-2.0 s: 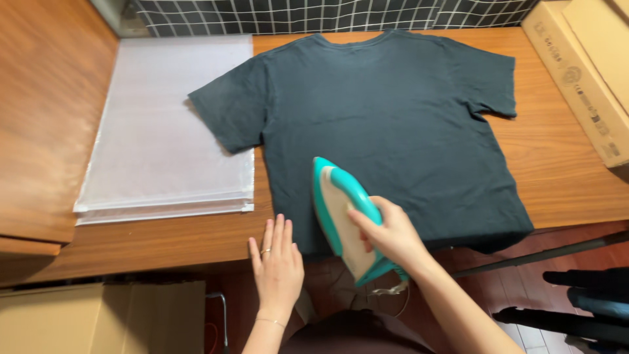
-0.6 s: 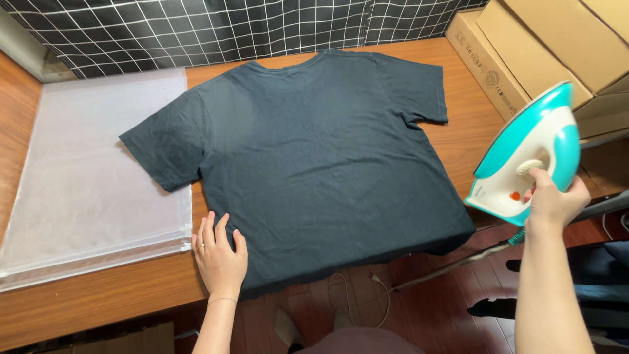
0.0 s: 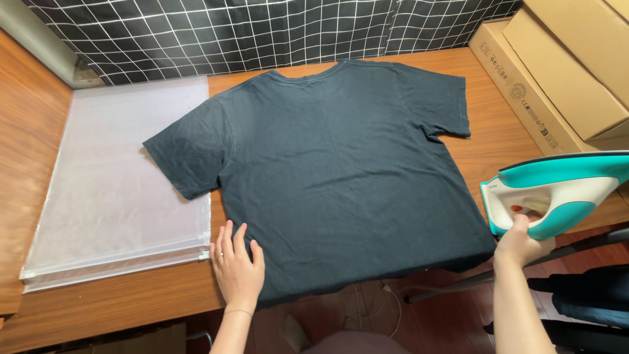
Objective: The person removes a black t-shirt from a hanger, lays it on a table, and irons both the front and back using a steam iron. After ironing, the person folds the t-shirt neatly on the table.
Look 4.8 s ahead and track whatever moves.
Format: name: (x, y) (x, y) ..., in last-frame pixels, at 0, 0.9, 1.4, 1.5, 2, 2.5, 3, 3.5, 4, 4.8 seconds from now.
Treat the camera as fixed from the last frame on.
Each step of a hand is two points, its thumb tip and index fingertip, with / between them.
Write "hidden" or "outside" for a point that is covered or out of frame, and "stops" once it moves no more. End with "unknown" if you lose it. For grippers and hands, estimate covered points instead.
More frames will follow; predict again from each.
black t-shirt: (334, 177) (331, 165) (337, 147) (335, 140) (336, 134) (326, 147) (334, 150) stops
teal and white steam iron: (550, 197) (528, 196) (528, 196) (528, 196) (528, 196) (528, 196) (558, 196) (513, 196) (461, 188) (444, 195)
left hand: (251, 243)/(243, 226) (287, 207)/(273, 180) (280, 155)/(267, 133) (279, 145)/(266, 124) (281, 144)/(269, 126) (279, 198)/(269, 174) (273, 200)/(264, 179) (274, 199)/(265, 178) (275, 197)/(267, 177) (477, 177)/(479, 190)
right hand: (520, 215)/(527, 214) (397, 178)/(409, 159) (380, 126)/(390, 109) (377, 117)/(387, 100) (382, 123)/(388, 106) (435, 182)/(431, 177) (517, 222)/(540, 219) (521, 180)/(528, 190) (454, 170)/(470, 188) (461, 201)/(457, 183)

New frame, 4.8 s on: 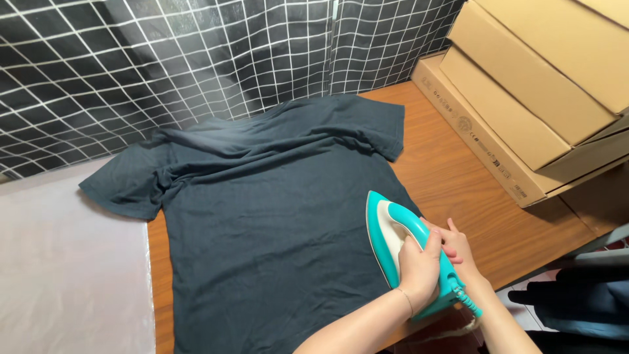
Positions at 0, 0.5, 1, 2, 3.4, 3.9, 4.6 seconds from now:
black t-shirt: (280, 221) (280, 221) (280, 221) (280, 221) (280, 221) (280, 221) (282, 208)
teal and white steam iron: (408, 251) (305, 295) outside outside (472, 178) (474, 182) (484, 174)
left hand: (437, 230)/(442, 244) (332, 259)/(349, 283) (184, 327)/(206, 347) outside (211, 279)/(218, 276) (214, 262)/(220, 260) (127, 199)/(107, 191)
right hand: (428, 241)/(421, 220) (422, 227)/(416, 212) (420, 224)/(414, 211) (231, 322)/(242, 327) (466, 198)/(467, 201) (448, 213)/(466, 228) (302, 221)/(310, 224)

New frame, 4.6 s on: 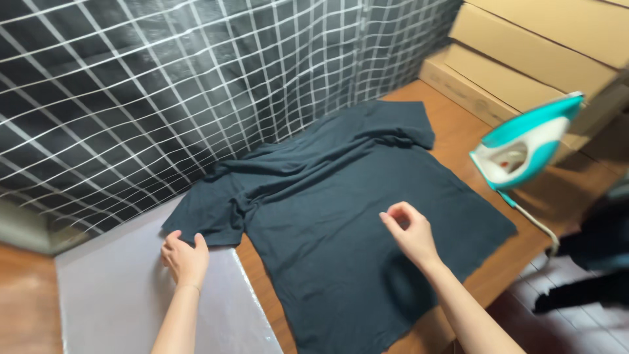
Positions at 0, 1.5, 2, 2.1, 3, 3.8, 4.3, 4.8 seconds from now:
black t-shirt: (349, 211) (412, 252) (414, 251) (414, 248) (437, 268) outside outside outside
left hand: (198, 237)/(178, 234) (356, 245)/(360, 238) (353, 206)/(364, 177) (359, 211)/(379, 176) (347, 312)/(357, 304) outside outside outside
right hand: (381, 215)/(387, 217) (436, 311)/(430, 294) (473, 293)/(491, 274) (472, 300)/(487, 290) (551, 296)/(550, 301) outside outside outside

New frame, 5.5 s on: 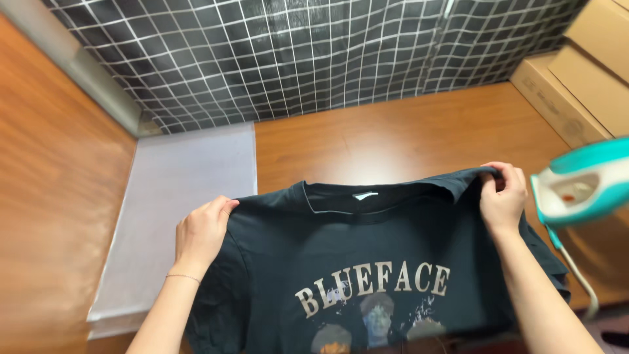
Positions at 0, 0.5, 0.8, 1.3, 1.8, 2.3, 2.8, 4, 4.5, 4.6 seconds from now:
black t-shirt: (369, 290) (357, 217) (350, 207) (347, 199) (347, 209) (351, 210) (349, 211) (361, 206) (355, 206) (353, 205)
left hand: (233, 204)/(230, 214) (251, 147)/(242, 160) (253, 142)/(243, 152) (223, 163)/(216, 182) (204, 199)/(210, 218) (181, 209)/(175, 214) (214, 182)/(218, 182) (305, 180)/(297, 161) (307, 177)/(300, 162) (303, 176)/(296, 161)
right hand: (488, 173)/(485, 169) (421, 128)/(422, 123) (406, 118)/(414, 112) (457, 132)/(461, 131) (446, 164)/(466, 175) (492, 140)/(517, 142) (479, 162)/(494, 163) (501, 138)/(505, 134) (391, 167)/(386, 163) (399, 153)/(395, 147)

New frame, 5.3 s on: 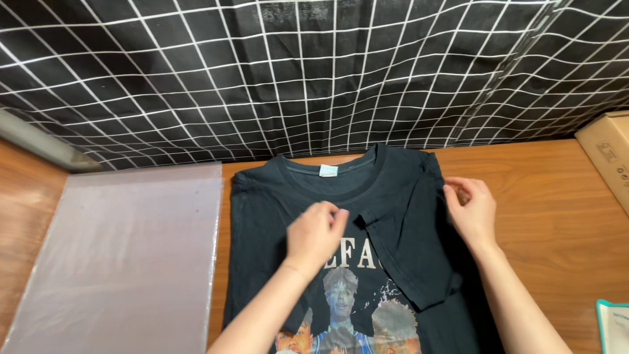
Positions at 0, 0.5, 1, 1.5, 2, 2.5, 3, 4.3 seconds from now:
black t-shirt: (344, 273) (343, 273) (348, 274) (346, 266) (341, 260) (350, 292) outside (369, 347)
left hand: (346, 213)/(337, 214) (361, 207)/(355, 216) (345, 211)/(341, 220) (364, 244)/(364, 220) (243, 189)/(225, 185) (211, 216)/(235, 216) outside (304, 324)/(284, 291)
right hand: (445, 188)/(447, 180) (415, 298)/(420, 291) (422, 313)/(421, 305) (393, 242)/(397, 220) (410, 163)/(416, 169) (501, 172)/(453, 197) outside (416, 292)/(428, 262)

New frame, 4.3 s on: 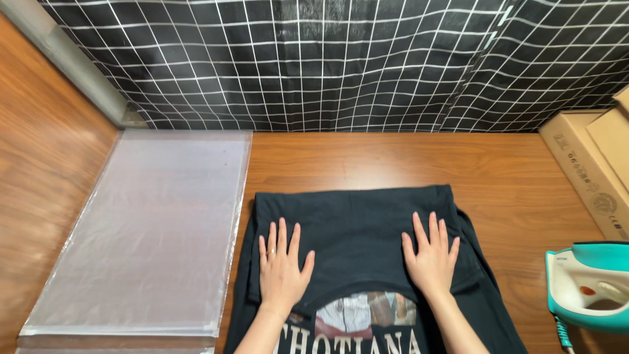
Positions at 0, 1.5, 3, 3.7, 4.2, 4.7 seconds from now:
black t-shirt: (364, 270) (353, 213) (371, 271) stops
left hand: (312, 253)/(297, 224) (267, 145)/(257, 150) (255, 275)/(239, 290) (255, 333)/(241, 330) (350, 273)/(342, 238) (351, 245)/(341, 214)
right hand: (404, 239)/(415, 216) (431, 147)/(437, 149) (504, 274)/(513, 279) (491, 324)/(512, 304) (370, 260)/(377, 233) (389, 233)/(393, 211)

